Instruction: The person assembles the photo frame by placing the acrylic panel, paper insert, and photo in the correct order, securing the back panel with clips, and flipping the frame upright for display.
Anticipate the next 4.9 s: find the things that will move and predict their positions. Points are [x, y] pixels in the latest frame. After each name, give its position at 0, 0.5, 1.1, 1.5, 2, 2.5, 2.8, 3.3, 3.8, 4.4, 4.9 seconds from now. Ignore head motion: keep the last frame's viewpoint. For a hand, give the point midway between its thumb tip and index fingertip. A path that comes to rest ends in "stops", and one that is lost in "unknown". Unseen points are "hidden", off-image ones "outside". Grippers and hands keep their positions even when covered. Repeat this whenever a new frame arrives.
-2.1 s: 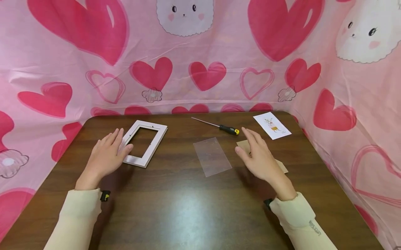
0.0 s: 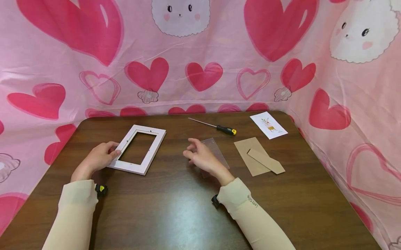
white photo frame: [138, 148] [144, 151] [155, 154] [159, 155] [165, 155] [169, 156] [171, 156] [175, 156] [181, 156] [185, 156] [185, 156]
clear acrylic panel: [209, 158] [209, 158] [209, 158] [209, 158] [209, 158] [209, 158] [209, 158] [211, 155] [216, 156] [220, 158] [220, 159]
left hand: [118, 149] [124, 154] [135, 161] [140, 163] [146, 165] [150, 165] [152, 165] [157, 166] [162, 165] [167, 165] [168, 165]
right hand: [185, 146] [183, 150] [182, 155] [181, 157] [183, 158] [186, 158] [188, 158] [192, 157] [198, 157] [202, 157] [203, 157]

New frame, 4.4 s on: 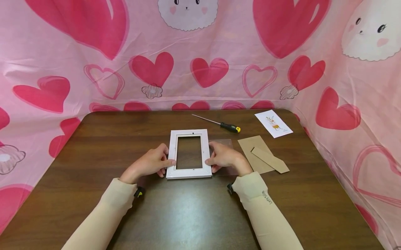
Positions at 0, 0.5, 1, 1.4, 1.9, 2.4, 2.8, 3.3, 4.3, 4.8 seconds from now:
clear acrylic panel: [224, 156] [224, 156] [224, 156] [224, 156] [223, 157] [224, 156] [225, 157] [225, 155] [227, 146] [225, 139]
right hand: [206, 154] [207, 154] [208, 153] [217, 147] [222, 148] [223, 149] [226, 148] [227, 146] [233, 129] [232, 124]

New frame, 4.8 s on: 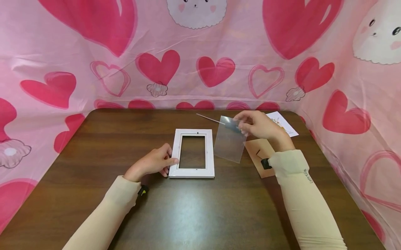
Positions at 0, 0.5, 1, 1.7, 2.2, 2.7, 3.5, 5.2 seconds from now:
clear acrylic panel: [230, 140] [227, 134] [207, 140] [196, 145] [194, 146] [193, 147] [192, 150] [193, 152]
right hand: [237, 124] [232, 116] [215, 121] [202, 126] [198, 127] [196, 128] [194, 131] [195, 134]

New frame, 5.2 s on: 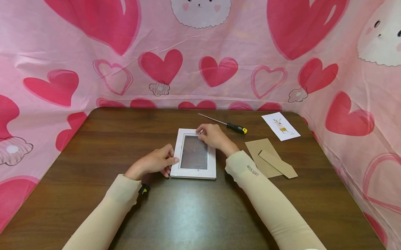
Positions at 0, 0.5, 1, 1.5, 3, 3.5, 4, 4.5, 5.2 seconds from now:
right hand: [197, 134] [197, 135] [197, 136] [198, 136] [198, 137] [205, 131] [255, 115] [279, 125] [279, 130]

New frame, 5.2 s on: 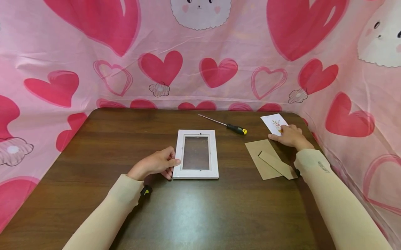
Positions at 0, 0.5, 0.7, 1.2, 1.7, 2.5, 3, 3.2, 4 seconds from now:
white photo card with cartoon drawing: [279, 127] [275, 128] [275, 128] [273, 127] [278, 121] [267, 110] [238, 112] [226, 114] [208, 132]
right hand: [279, 131] [276, 134] [276, 133] [277, 133] [282, 125] [279, 110] [247, 117] [238, 120] [218, 135]

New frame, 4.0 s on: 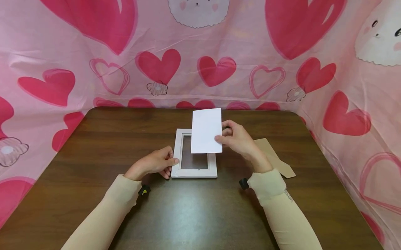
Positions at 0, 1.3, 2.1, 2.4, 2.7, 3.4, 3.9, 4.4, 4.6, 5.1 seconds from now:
white photo card with cartoon drawing: [207, 131] [197, 145] [195, 148] [195, 149] stops
right hand: [216, 134] [206, 144] [205, 146] [205, 147] [205, 147] [205, 148] [203, 149] [201, 151] stops

